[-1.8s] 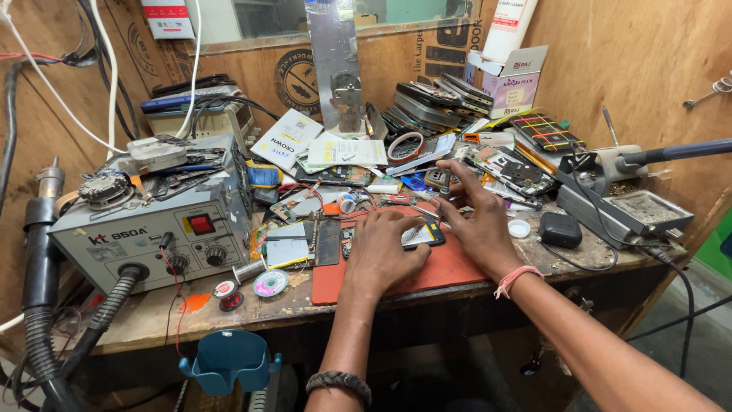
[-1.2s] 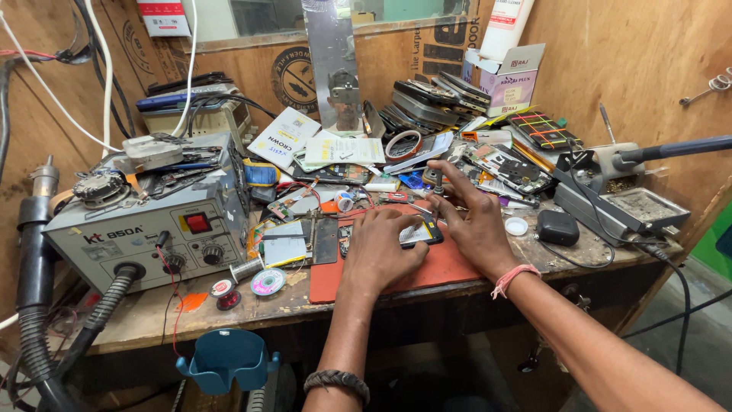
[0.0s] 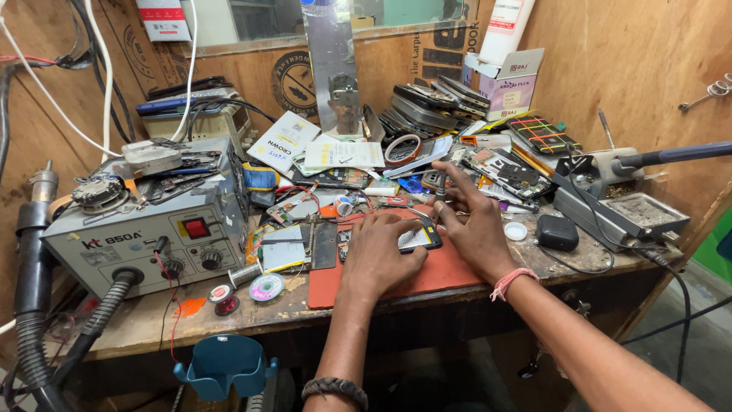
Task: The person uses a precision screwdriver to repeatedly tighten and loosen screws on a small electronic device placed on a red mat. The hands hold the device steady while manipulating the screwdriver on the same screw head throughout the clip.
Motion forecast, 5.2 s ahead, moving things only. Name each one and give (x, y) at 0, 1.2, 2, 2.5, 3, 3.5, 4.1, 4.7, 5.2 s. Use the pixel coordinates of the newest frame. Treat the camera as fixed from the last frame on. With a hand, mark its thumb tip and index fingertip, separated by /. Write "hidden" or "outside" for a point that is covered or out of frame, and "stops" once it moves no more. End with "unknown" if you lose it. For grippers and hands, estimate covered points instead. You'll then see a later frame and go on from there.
right hand: (437, 205)/(435, 160) (425, 210)/(430, 165) (430, 212)/(433, 165) (437, 212)/(429, 165) (434, 212)/(433, 166) (427, 208)/(435, 165) (428, 206)/(430, 168) (422, 207)/(430, 166) (432, 204)/(431, 166)

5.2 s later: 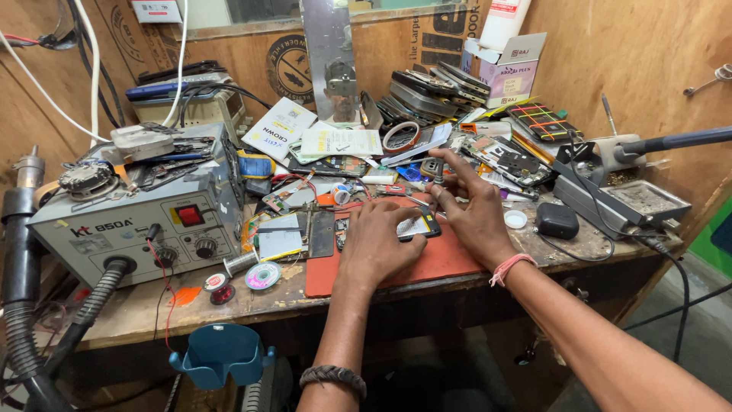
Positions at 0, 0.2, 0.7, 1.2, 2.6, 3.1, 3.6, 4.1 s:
silver precision screwdriver: (437, 183) (438, 183) (451, 177) (447, 182) (439, 188) stops
left hand: (420, 238)/(417, 214) (419, 240)/(417, 215) (421, 240)/(416, 215) (420, 238)/(415, 212) (414, 224)/(413, 216) stops
right hand: (431, 191)/(431, 151) (430, 191)/(431, 152) (440, 187)/(461, 137) (439, 191)/(449, 151) (426, 195)/(432, 155) stops

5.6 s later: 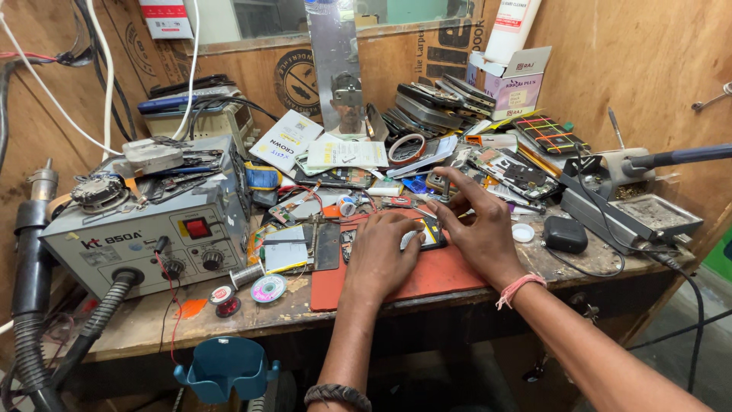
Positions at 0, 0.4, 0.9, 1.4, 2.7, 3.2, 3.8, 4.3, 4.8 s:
silver precision screwdriver: (443, 200) (442, 199) (453, 192) (445, 192) (351, 208) (351, 210) (350, 210) (363, 198) (445, 192)
left hand: (420, 239)/(419, 229) (420, 239)/(419, 230) (419, 238)/(419, 229) (418, 239)/(419, 230) (412, 248)/(405, 216) (411, 248)/(403, 218) (411, 246)/(404, 217) (414, 246)/(409, 228) (411, 232)/(410, 220)
right hand: (431, 207)/(438, 166) (433, 214)/(437, 166) (444, 206)/(465, 156) (440, 197)/(452, 169) (344, 213)/(357, 203) (346, 213)/(360, 203) (344, 213)/(359, 205) (360, 196)/(367, 182) (450, 185)/(465, 159)

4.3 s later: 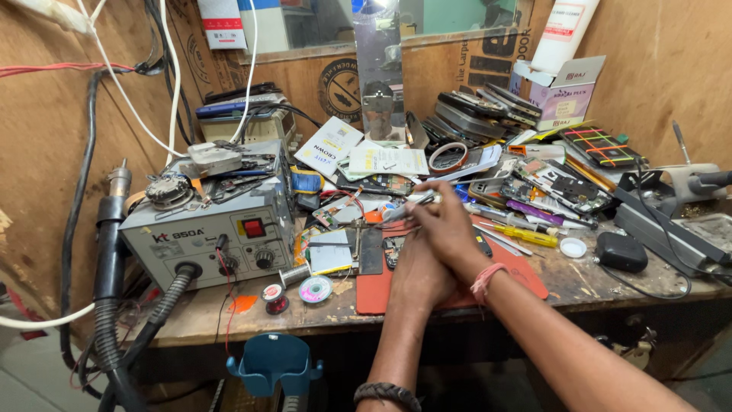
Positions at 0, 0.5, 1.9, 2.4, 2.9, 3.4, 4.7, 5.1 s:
silver precision screwdriver: (409, 206) (493, 203) (511, 211) (508, 211) (508, 212) (506, 212) (507, 206) (504, 203)
left hand: (459, 257)/(454, 238) (457, 242)/(456, 230) (471, 266)/(458, 224) (471, 267)/(459, 225) (472, 266)/(460, 226) (471, 267)/(459, 226) (473, 268)/(459, 230) (473, 268)/(459, 232)
right hand: (407, 204)/(414, 190) (500, 197)/(515, 171) (512, 205)/(533, 190) (507, 210)/(530, 191) (508, 209)/(530, 190) (507, 210)/(529, 190) (505, 208)/(525, 178) (501, 206)/(516, 169)

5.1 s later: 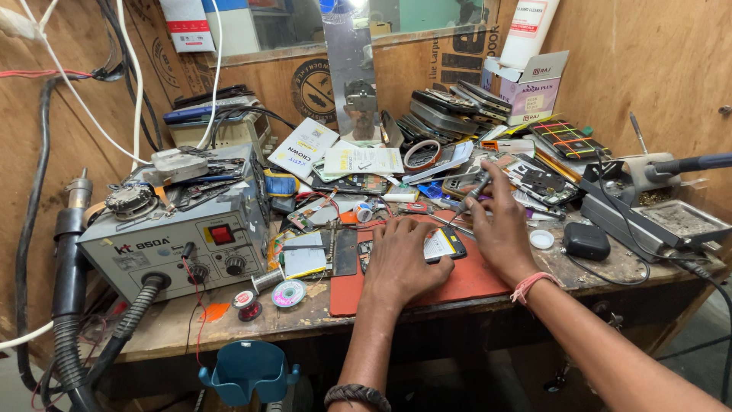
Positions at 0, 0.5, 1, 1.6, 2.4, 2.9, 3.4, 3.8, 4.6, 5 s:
silver precision screwdriver: (472, 196) (456, 192) (451, 194) (454, 194) stops
right hand: (469, 199)/(482, 162) (450, 199)/(456, 151) (450, 196)/(450, 158) (449, 197)/(457, 158) (454, 198)/(462, 159) (448, 199)/(455, 158) (453, 198)/(458, 158) (450, 194)/(451, 158) (456, 196)/(461, 156) (450, 198)/(459, 156)

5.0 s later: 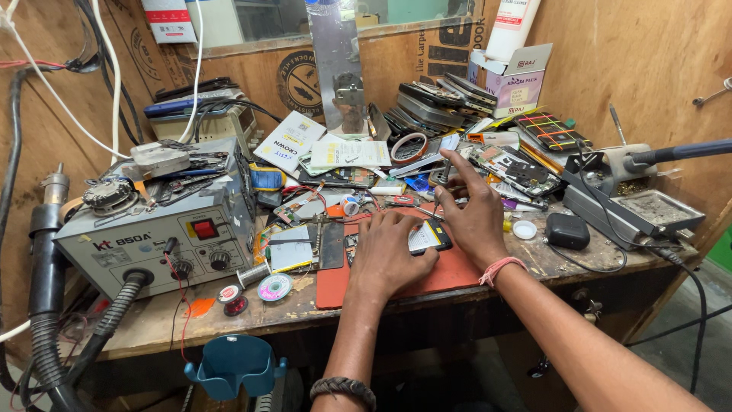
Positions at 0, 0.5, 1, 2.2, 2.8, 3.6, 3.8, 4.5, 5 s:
right hand: (435, 193)/(444, 150) (440, 192)/(446, 149) (446, 193)/(448, 152) (439, 192)/(443, 151) (434, 192)/(441, 151) (435, 190)/(443, 153) (441, 190)/(444, 154) (443, 190)/(443, 153) (425, 198)/(422, 158)

